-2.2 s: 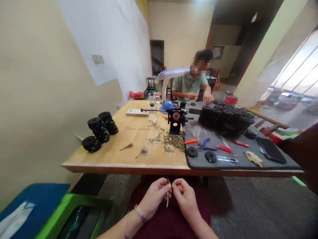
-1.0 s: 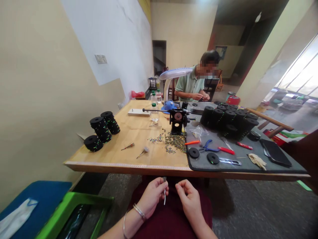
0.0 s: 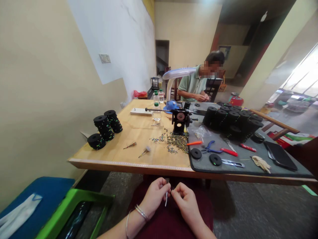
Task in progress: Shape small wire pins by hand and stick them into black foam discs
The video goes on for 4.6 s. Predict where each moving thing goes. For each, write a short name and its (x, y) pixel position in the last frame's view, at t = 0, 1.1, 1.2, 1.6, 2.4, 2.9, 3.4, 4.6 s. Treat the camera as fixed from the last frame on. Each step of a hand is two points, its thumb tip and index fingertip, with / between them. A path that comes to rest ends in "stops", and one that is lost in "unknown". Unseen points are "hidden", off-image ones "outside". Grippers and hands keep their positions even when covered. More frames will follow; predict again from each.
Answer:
left hand: (172, 183)/(167, 188) (173, 187)/(169, 190) (173, 187)/(169, 191) (172, 190)/(171, 192) (173, 193)/(172, 192) (171, 192)/(172, 193) (172, 192)/(173, 193) (174, 188)/(173, 191)
right hand: (172, 190)/(176, 198) (173, 186)/(174, 189) (173, 186)/(173, 188) (173, 187)/(175, 190) (178, 183)/(180, 188) (177, 185)/(178, 190) stops

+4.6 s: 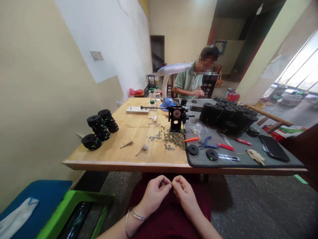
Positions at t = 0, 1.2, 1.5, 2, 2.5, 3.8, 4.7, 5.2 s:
dark-tipped wire pin bundle with white stem: (162, 187) (160, 189) (158, 186) (159, 182) (160, 178) hidden (158, 151) (158, 151)
left hand: (171, 185)/(170, 187) (173, 182)/(171, 185) (169, 178)/(167, 183) (169, 178)/(167, 184) (168, 175)/(166, 180) (176, 147)/(177, 149) (174, 179)/(169, 177) (175, 179)/(170, 178)
right hand: (173, 181)/(174, 185) (172, 185)/(175, 190) (178, 178)/(172, 182) (170, 179)/(169, 177) (171, 181)/(174, 185) (186, 177)/(185, 181) (174, 181)/(173, 188) (175, 181)/(173, 188)

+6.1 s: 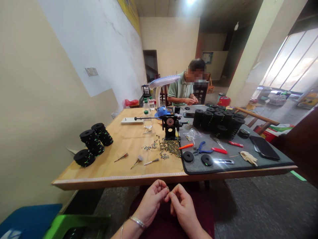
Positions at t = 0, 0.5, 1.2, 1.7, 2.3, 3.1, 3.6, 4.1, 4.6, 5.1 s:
dark-tipped wire pin bundle with white stem: (152, 161) (152, 161) (152, 161) (152, 161) (152, 161) (152, 161) (152, 161) (156, 173) (165, 199) (165, 200)
left hand: (169, 189)/(166, 188) (169, 189)/(165, 188) (167, 191)/(166, 186) (167, 187)/(166, 192) (149, 181)/(145, 183) (166, 190)/(166, 197) (155, 165)/(155, 165) (159, 168)/(158, 171) (168, 194)/(163, 196) (169, 197)/(164, 198)
right hand: (170, 191)/(169, 199) (169, 191)/(170, 199) (168, 190)/(169, 195) (168, 192)/(170, 198) (181, 188)/(178, 190) (166, 196)/(164, 196) (173, 190)/(176, 197) (177, 186)/(178, 193) (169, 190)/(171, 197) (167, 191)/(169, 197)

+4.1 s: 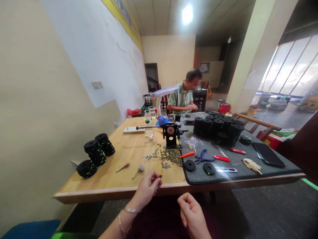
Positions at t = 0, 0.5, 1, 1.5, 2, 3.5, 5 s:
dark-tipped wire pin bundle with white stem: (158, 183) (166, 211) (167, 212) (167, 212) (167, 212) (165, 213) (163, 208)
left hand: (160, 178)/(159, 181) (170, 206)/(164, 208) (171, 209)/(165, 211) (171, 204)/(168, 206) (170, 203)/(167, 206) (171, 208)/(169, 212) (170, 206)/(168, 209)
right hand: (179, 197)/(180, 205) (170, 201)/(173, 209) (168, 203)/(171, 210) (170, 201)/(173, 208) (168, 204)/(173, 215) (170, 202)/(172, 208) (171, 202)/(174, 208)

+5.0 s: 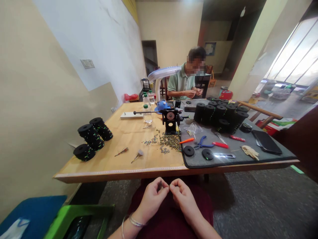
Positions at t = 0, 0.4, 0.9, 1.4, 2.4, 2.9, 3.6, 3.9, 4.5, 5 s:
dark-tipped wire pin bundle with white stem: (162, 190) (160, 189) (153, 192) (155, 191) (153, 184) (142, 160) stops
orange-tipped wire pin bundle with dark stem: (122, 152) (122, 152) (122, 152) (122, 152) (122, 152) (122, 152) (127, 162) (153, 189) (160, 190) (159, 189)
left hand: (169, 187)/(167, 190) (166, 180)/(164, 185) (164, 185)/(163, 185) (168, 182)/(166, 186) (160, 180)/(160, 184) (140, 149)/(140, 146) (128, 160)/(129, 157) (157, 190)/(155, 190) (165, 191)/(162, 192) (164, 192)/(160, 192)
right hand: (170, 185)/(172, 189) (170, 193)/(172, 195) (174, 189)/(175, 192) (171, 189)/(173, 193) (163, 187)/(169, 191) unknown

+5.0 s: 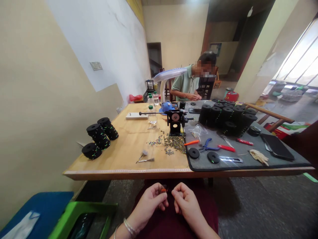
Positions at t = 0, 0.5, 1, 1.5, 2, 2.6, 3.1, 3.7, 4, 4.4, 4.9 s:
orange-tipped wire pin bundle with dark stem: (164, 191) (166, 193) (168, 195) (164, 196) (163, 194) (158, 187) (153, 190) (155, 184) (157, 186) (150, 183) hidden
left hand: (169, 194)/(165, 194) (171, 196)/(167, 197) (172, 199)/(168, 198) (171, 198)/(168, 198) (170, 197)/(170, 197) (168, 187)/(167, 188) (163, 191)/(163, 190) (169, 185)/(165, 188) (169, 185)/(167, 189) (160, 180)/(159, 184) (132, 157)/(132, 151)
right hand: (171, 189)/(174, 195) (171, 188)/(173, 194) (171, 188)/(173, 193) (175, 185)/(177, 191) (174, 187)/(176, 191) (171, 200)/(173, 203) (174, 191)/(177, 196) (171, 193)/(174, 198) (172, 186)/(170, 180) (165, 191)/(170, 196) (172, 185)/(174, 192)

